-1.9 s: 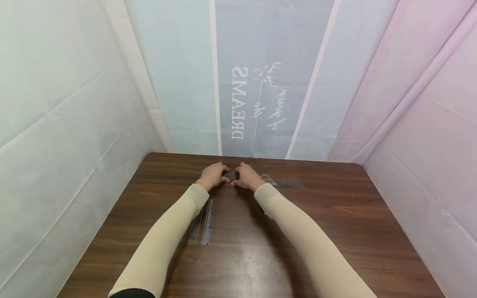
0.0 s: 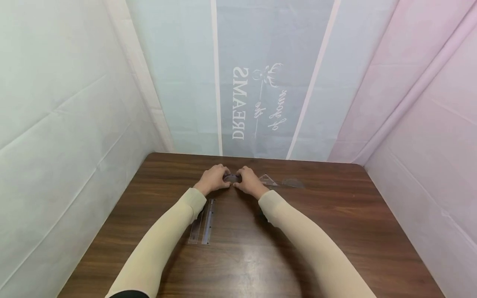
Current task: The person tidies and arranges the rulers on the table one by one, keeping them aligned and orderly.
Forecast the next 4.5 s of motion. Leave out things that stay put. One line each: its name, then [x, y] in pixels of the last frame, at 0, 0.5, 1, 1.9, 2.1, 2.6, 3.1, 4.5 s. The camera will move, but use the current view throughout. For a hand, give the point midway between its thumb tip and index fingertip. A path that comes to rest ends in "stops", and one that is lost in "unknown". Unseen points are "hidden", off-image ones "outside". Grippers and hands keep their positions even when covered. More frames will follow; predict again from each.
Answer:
clear purple-tinted protractor: [232, 178] [232, 183] [234, 193] [232, 208] [231, 213] [229, 224] [227, 229] [226, 230]
left hand: [233, 180] [233, 184] [235, 193] [233, 208] [232, 213] [229, 225] [228, 230] [226, 231]
right hand: [237, 181] [239, 185] [241, 195] [241, 211] [241, 216] [238, 228] [235, 233] [234, 234]

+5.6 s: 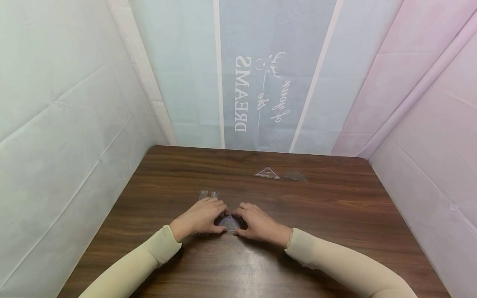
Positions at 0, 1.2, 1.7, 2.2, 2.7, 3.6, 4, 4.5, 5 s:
left hand: [230, 224] [264, 197] [275, 189] [282, 181] [290, 180] [294, 178] stops
right hand: [236, 227] [272, 200] [287, 193] [297, 184] [303, 179] stops

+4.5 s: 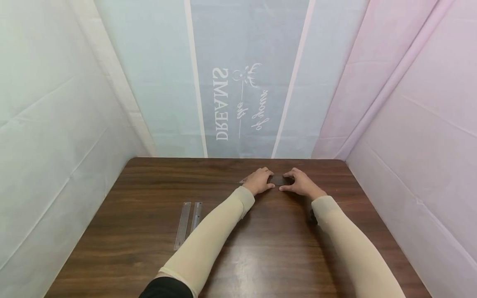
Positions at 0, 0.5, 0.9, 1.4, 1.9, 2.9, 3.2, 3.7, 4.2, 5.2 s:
clear gray protractor: [278, 180] [279, 180] [278, 180] [278, 180] [278, 180] [278, 181] [277, 181] [273, 179] [263, 182] [249, 195]
left hand: [278, 180] [278, 180] [278, 180] [278, 180] [278, 180] [279, 181] [278, 181] [274, 180] [264, 182] [251, 197]
right hand: [285, 183] [286, 183] [286, 182] [286, 183] [286, 183] [287, 184] [285, 184] [283, 182] [272, 185] [259, 199]

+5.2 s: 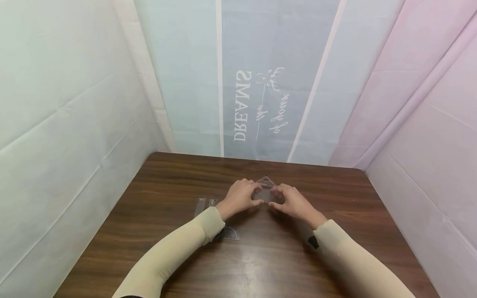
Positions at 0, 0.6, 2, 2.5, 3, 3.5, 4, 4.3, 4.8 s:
clear gray protractor: [265, 195] [261, 207] [255, 229] [255, 232] stops
left hand: [266, 198] [261, 208] [254, 231] [253, 233] [252, 234] [253, 234] [253, 234] [254, 233] [254, 227]
right hand: [274, 200] [269, 211] [263, 233] [263, 236] stops

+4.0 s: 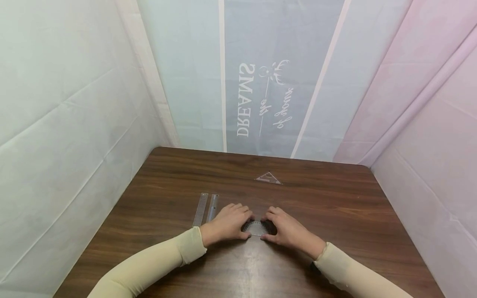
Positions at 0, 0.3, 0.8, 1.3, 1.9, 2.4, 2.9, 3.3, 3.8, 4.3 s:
left hand: [255, 230] [256, 228] [256, 223] [259, 210] [260, 192] [264, 184] [266, 181] [265, 180] [268, 179] [270, 179]
right hand: [265, 233] [265, 233] [263, 233] [266, 218] [274, 197] [278, 187] stops

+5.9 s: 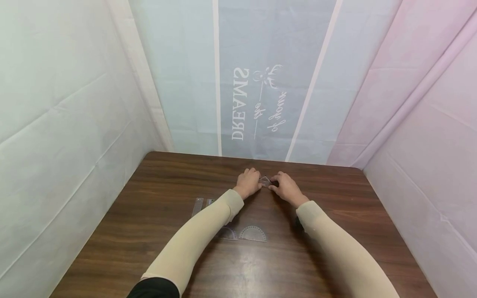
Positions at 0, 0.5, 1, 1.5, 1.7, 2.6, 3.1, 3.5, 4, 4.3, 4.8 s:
clear triangular set square: [265, 182] [265, 182] [261, 182] [261, 188] [262, 192] [267, 205] [272, 215] [276, 224] [278, 232] [280, 234] [283, 236]
left hand: [264, 182] [264, 182] [260, 183] [261, 189] [263, 193] [270, 207] [275, 217] [277, 225] [281, 233] [282, 236] [285, 237]
right hand: [274, 186] [274, 186] [270, 187] [271, 192] [271, 197] [279, 211] [284, 220] [287, 229] [290, 237] [293, 239] [295, 241]

